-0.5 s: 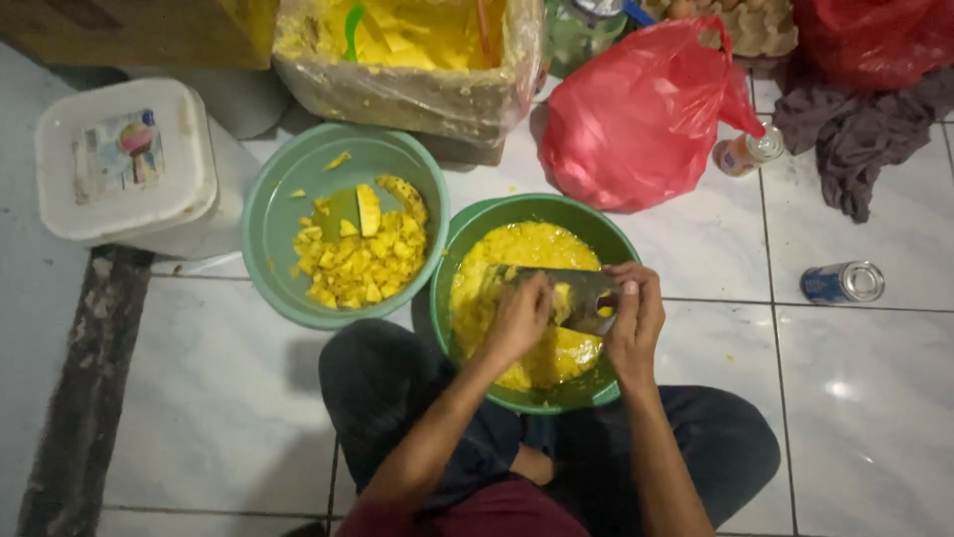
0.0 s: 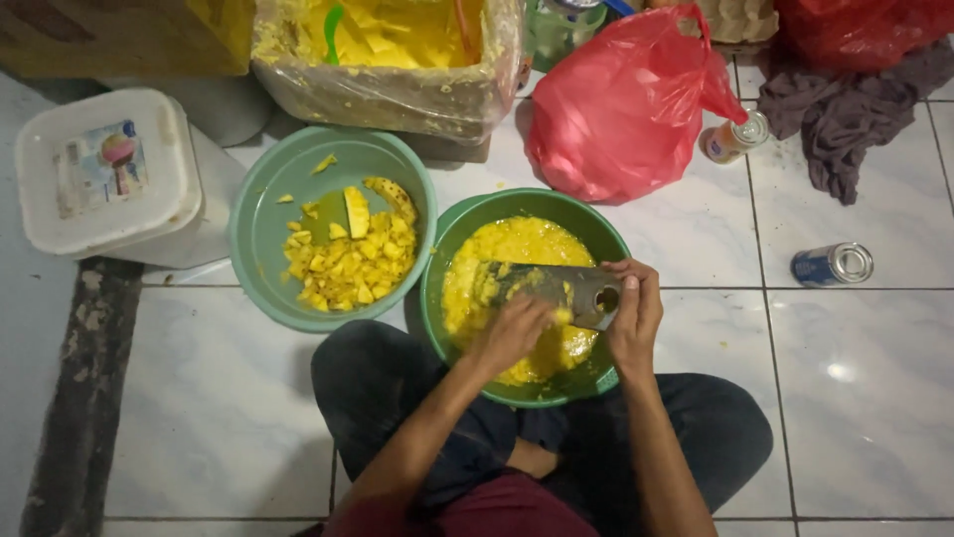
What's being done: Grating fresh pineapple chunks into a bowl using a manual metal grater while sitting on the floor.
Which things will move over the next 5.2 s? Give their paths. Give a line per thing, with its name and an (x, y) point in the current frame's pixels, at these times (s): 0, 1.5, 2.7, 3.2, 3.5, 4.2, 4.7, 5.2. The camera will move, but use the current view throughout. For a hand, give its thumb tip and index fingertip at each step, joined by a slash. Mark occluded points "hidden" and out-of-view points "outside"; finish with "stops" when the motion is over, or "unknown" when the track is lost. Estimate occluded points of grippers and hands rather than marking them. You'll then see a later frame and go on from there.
small yellow pineapple chunk: (560, 316) (562, 321) (506, 283) (495, 286) (500, 290) (511, 300) (513, 296) (514, 291)
left hand: (549, 314)/(549, 313) (556, 329)/(554, 324) (514, 296)/(502, 278) (500, 295)/(495, 279) (499, 283)/(492, 265) (515, 312)/(506, 277) (505, 303)/(505, 287) (526, 305)/(525, 307)

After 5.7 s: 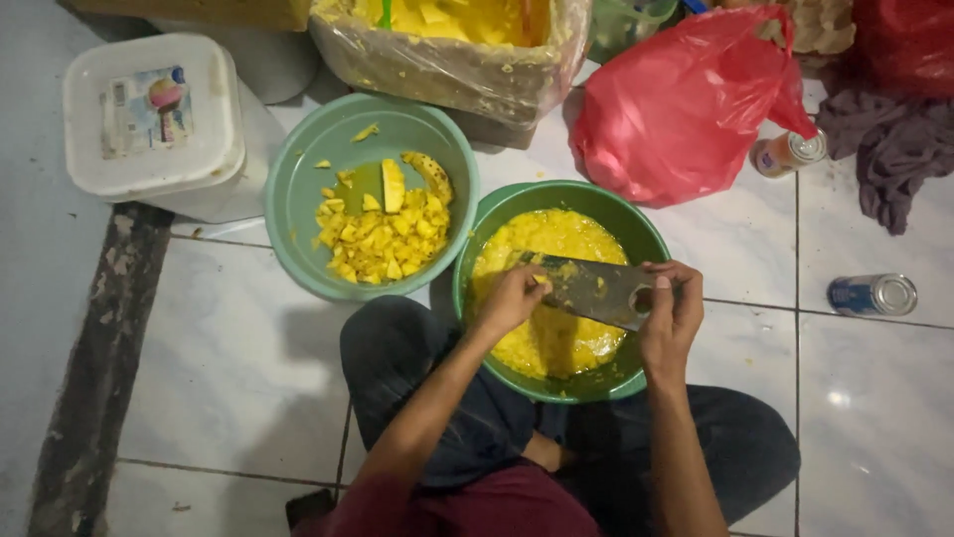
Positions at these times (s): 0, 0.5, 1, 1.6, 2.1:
small yellow pineapple chunk: (541, 279) (537, 283) (541, 301) hidden hidden
left hand: (539, 289)/(542, 276) (545, 292)/(538, 282) (550, 309)/(545, 292) (428, 235)/(430, 219) (435, 237)/(431, 221)

